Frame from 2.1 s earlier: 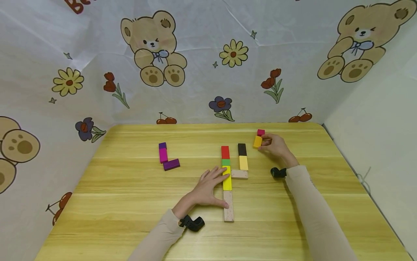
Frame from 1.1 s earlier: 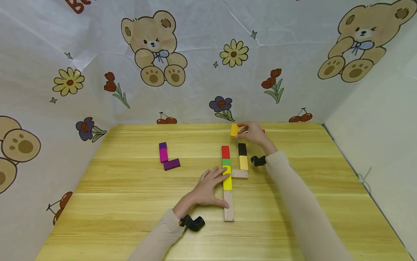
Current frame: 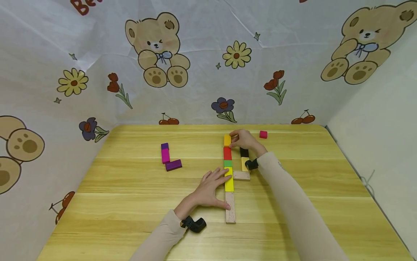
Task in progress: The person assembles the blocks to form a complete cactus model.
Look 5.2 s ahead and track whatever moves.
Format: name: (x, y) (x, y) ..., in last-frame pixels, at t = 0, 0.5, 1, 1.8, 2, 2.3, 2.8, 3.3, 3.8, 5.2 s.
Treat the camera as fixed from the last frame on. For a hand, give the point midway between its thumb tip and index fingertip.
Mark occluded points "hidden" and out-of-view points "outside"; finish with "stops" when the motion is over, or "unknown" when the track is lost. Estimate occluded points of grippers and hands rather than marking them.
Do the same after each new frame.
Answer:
small pink cube: (263, 134) (263, 134) (263, 134) (263, 134) (263, 134) (263, 134) (263, 135) (259, 130) (241, 125) (227, 133)
right hand: (232, 141) (232, 142) (236, 138) (270, 130) (268, 133) (268, 133) (268, 134) (265, 130) (247, 124) (233, 132)

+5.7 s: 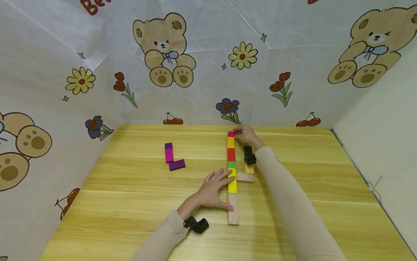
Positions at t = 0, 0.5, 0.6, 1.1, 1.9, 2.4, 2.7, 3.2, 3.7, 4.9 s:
right hand: (237, 134) (243, 131) (246, 133) (253, 149) (251, 165) (251, 168) unknown

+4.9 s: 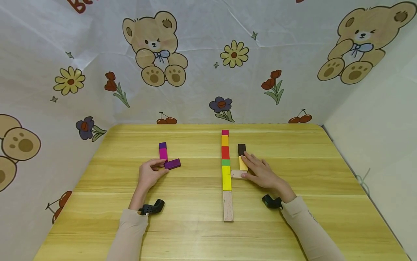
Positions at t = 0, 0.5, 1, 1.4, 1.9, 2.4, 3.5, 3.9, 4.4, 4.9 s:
long dark purple block: (172, 164) (174, 164) (194, 155) (208, 154) (213, 155) stops
left hand: (169, 165) (171, 165) (190, 155) (205, 153) (211, 154) (212, 154) (199, 149) (167, 150) (165, 154) (167, 156)

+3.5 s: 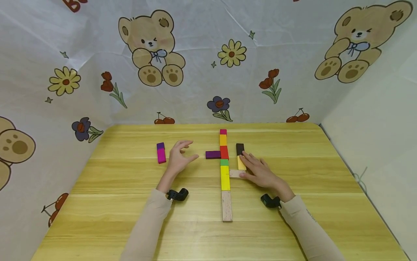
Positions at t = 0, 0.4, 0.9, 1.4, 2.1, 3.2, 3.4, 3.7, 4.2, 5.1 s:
magenta rectangular block: (162, 155) (162, 155) (162, 155) (164, 155) (165, 156) (203, 140) (205, 142) (207, 143) stops
left hand: (197, 149) (165, 150) (163, 155) (165, 157) (164, 157) (203, 140) (206, 141) (208, 143) stops

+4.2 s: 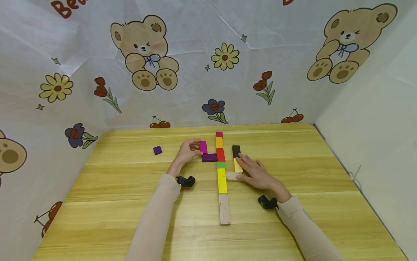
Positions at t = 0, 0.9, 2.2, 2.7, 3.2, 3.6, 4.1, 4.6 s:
small indigo cube: (158, 150) (158, 150) (158, 150) (158, 150) (158, 149) (164, 144) (190, 135) (201, 135)
left hand: (204, 147) (204, 147) (158, 147) (157, 149) (158, 149) (165, 144) (191, 134) (202, 134)

